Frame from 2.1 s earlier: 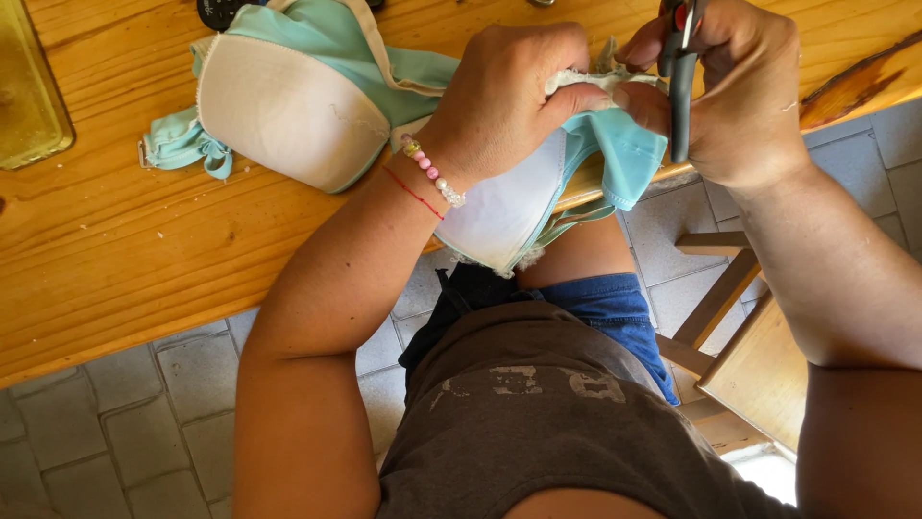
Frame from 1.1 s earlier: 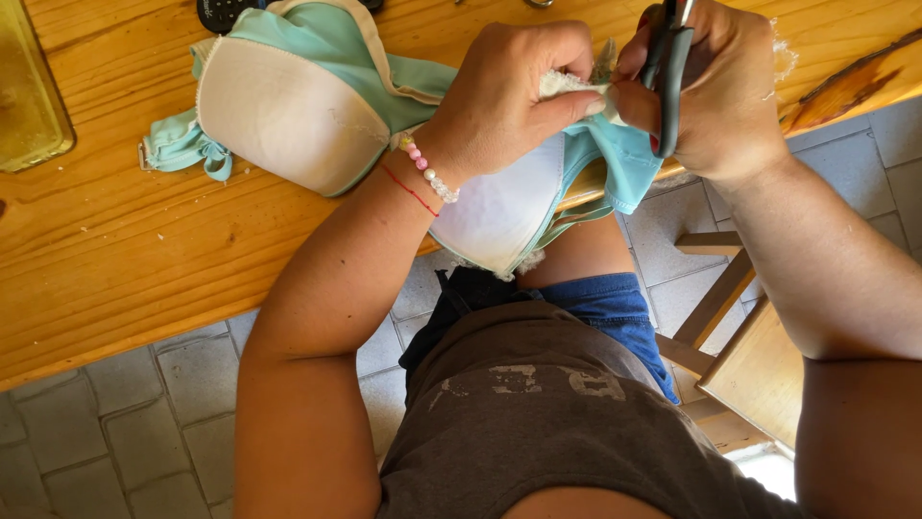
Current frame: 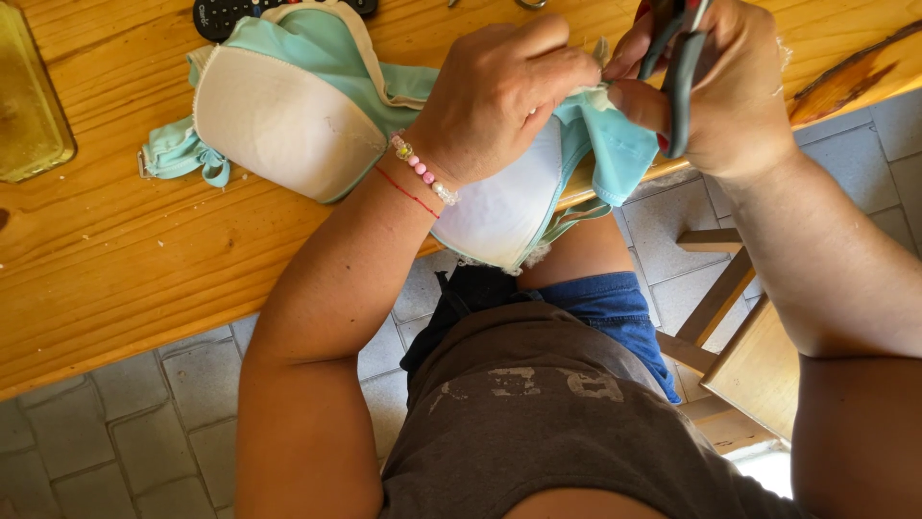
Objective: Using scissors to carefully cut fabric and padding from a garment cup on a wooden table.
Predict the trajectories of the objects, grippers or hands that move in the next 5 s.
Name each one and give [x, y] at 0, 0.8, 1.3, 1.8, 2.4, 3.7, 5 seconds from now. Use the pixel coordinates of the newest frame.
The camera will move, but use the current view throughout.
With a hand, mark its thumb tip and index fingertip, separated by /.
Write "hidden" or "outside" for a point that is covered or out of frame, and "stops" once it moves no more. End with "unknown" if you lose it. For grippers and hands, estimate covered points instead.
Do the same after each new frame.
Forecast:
scissors with black and red handles: [686, 32] [666, 28] [656, 34] [671, 32] [682, 52] [666, 98] [661, 95]
left hand: [563, 63]/[577, 93] [575, 85]/[597, 94] [588, 86]/[578, 78] [596, 83]/[575, 75] [593, 78]/[593, 73] [591, 96]/[591, 73] [599, 102]/[589, 91]
right hand: [596, 88]/[624, 69] [596, 79]/[625, 56] [585, 95]/[614, 73] [585, 76]/[632, 62] [655, 130]/[734, 74] [658, 145]/[722, 101] [656, 133]/[729, 103]

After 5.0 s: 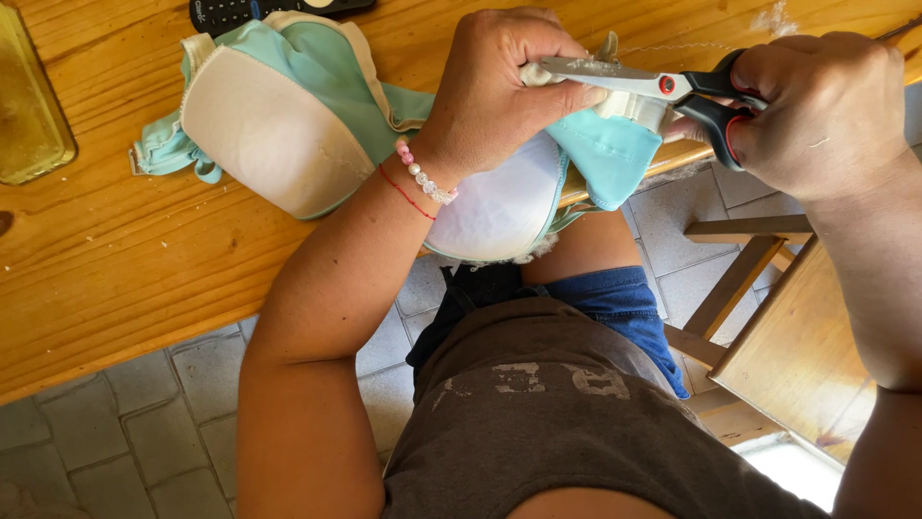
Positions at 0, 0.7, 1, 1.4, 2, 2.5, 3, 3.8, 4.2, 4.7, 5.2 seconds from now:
scissors with black and red handles: [668, 85] [657, 91] [664, 77] [661, 29] [698, 19] [691, 23] [660, 49] [663, 59] [667, 57] stops
left hand: [604, 94]/[594, 84] [603, 99]/[594, 78] [604, 85]/[595, 81] [599, 54]/[590, 52] [571, 62]/[534, 51] [576, 47]/[588, 36] [592, 59]/[597, 40] [597, 80]/[600, 54] [597, 74]/[545, 89] [597, 74]/[571, 88] [601, 70]/[591, 68]
right hand: [664, 125]/[740, 93] [651, 137]/[730, 92] [661, 120]/[731, 98] [592, 75]/[622, 42] [626, 39]/[667, 13] [616, 54]/[661, 27] [678, 100]/[743, 42] [662, 109]/[728, 48] [690, 61]/[736, 51] [666, 93]/[748, 65] [668, 95]/[758, 80]

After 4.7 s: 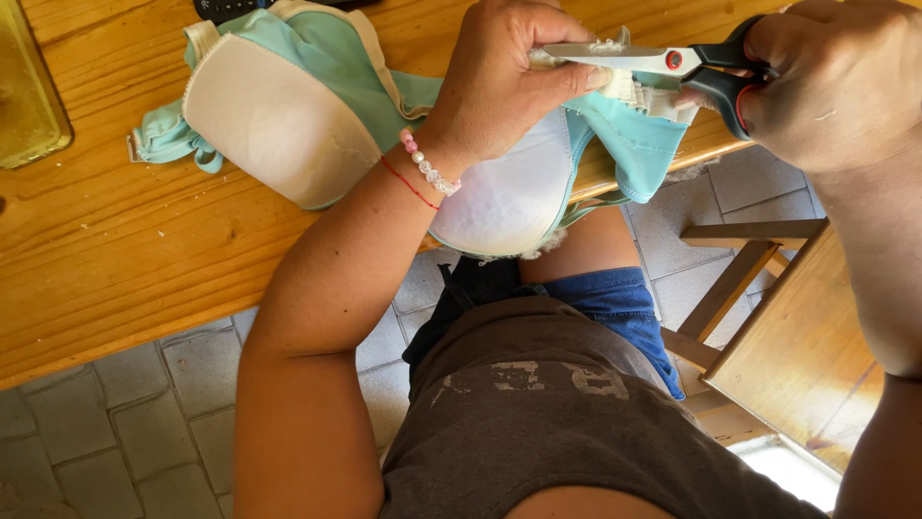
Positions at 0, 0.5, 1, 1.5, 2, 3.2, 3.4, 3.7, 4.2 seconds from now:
mint green padded bra: [509, 172] [511, 171] [513, 176] [517, 164] stops
scissors with black and red handles: [676, 59] [676, 56] [682, 27] [731, 31] [720, 32] [668, 40] [678, 49] stops
left hand: [603, 71]/[577, 84] [607, 66]/[597, 64] [590, 54]/[585, 38] [518, 47]/[542, 25] outside/[553, 32] [599, 53]/[611, 34] [607, 61]/[615, 35] [615, 69]/[621, 39] [614, 70]/[616, 35]
right hand: [669, 93]/[751, 67] [672, 94]/[761, 82] [606, 61]/[631, 31] [657, 28]/[694, 14] [643, 31]/[680, 17] [685, 78]/[746, 46] [667, 94]/[761, 60] [717, 70]/[767, 63] [718, 74]/[759, 55]

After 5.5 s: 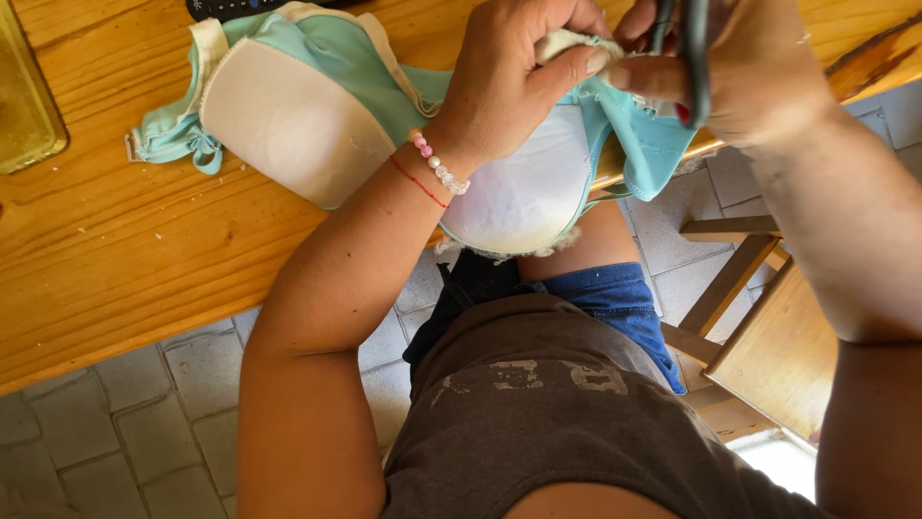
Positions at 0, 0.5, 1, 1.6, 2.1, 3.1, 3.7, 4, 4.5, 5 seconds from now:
scissors with black and red handles: [687, 32] [726, 29] [717, 29] [684, 31] [676, 53] [679, 58] [676, 56] [670, 52] [664, 52] [699, 35]
left hand: [603, 49]/[604, 45] [546, 51]/[551, 47] unknown
right hand: [608, 74]/[630, 42] [643, 32]/[682, 10] [631, 35]/[669, 21] [618, 82]/[665, 43] [670, 118]/[755, 67] [665, 114]/[763, 67] [657, 107]/[750, 67] [652, 104]/[763, 75] [651, 98]/[758, 63] [618, 85]/[635, 42]

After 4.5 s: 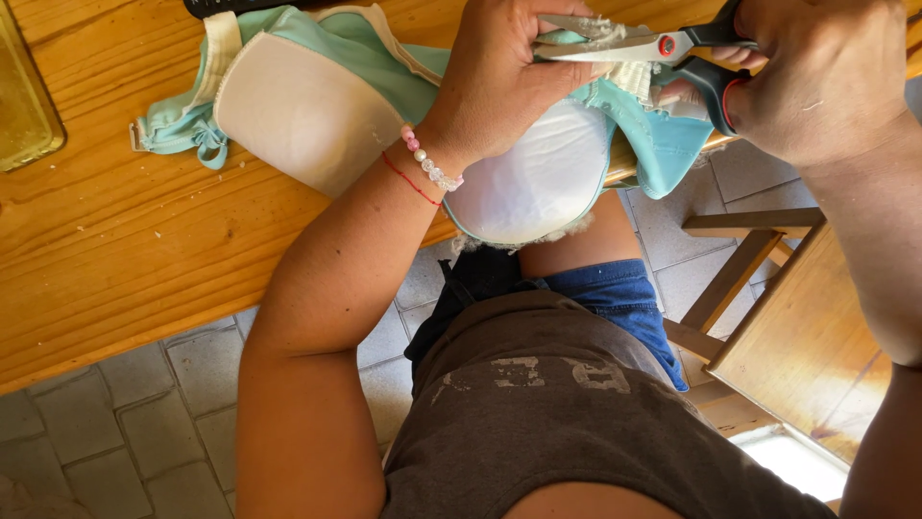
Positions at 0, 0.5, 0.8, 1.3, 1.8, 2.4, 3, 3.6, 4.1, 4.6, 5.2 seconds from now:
scissors with black and red handles: [667, 46] [704, 29] [692, 30] [724, 26] [723, 27] [667, 11] [669, 50] [665, 56] [678, 50] [666, 53] [662, 53]
left hand: [609, 62]/[609, 47] [613, 52]/[614, 53] [597, 47]/[611, 37] [517, 24]/[558, 10] [574, 36]/[578, 28] [602, 46]/[609, 38] [594, 67]/[600, 38] [601, 86]/[601, 51] [592, 62]/[600, 22] [598, 76]/[611, 47] [608, 78]/[599, 68]
right hand: [653, 93]/[762, 56] [621, 80]/[639, 37] [623, 54]/[659, 29] [650, 40]/[689, 24] [649, 38]/[686, 20] [649, 85]/[723, 27] [664, 112]/[752, 68] [668, 104]/[759, 64] [673, 94]/[783, 80] [674, 97]/[769, 67] [661, 100]/[764, 65]

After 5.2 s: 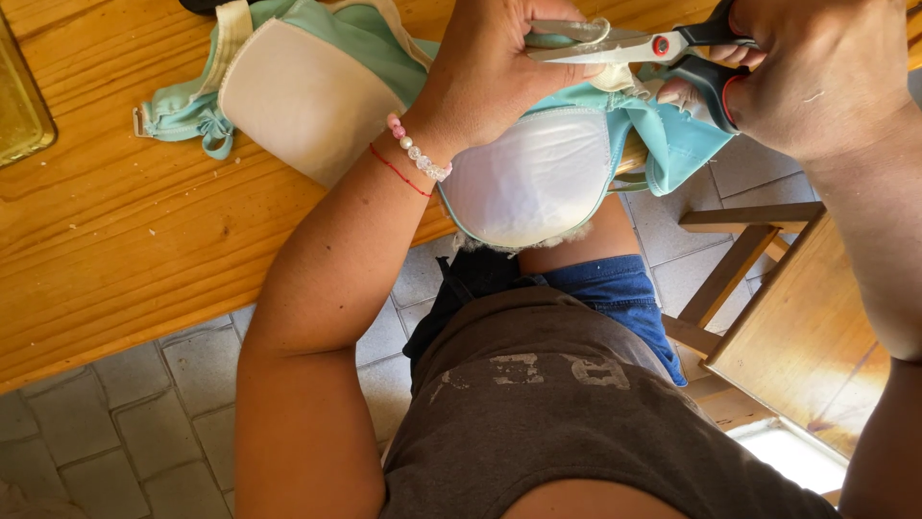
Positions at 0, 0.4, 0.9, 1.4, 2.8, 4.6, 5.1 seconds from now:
scissors with black and red handles: [661, 46] [696, 30] [703, 29] [699, 35] [675, 39] [696, 36] [685, 34]
left hand: [607, 71]/[598, 60] [558, 31]/[499, 35] outside/[501, 22] [551, 4]/[516, 33] [589, 52]/[588, 27] unknown
right hand: [660, 94]/[763, 58] [687, 77]/[768, 63] [683, 86]/[801, 75] [681, 84]/[767, 75] [664, 96]/[762, 77] [683, 86]/[747, 58] [664, 91]/[771, 71]

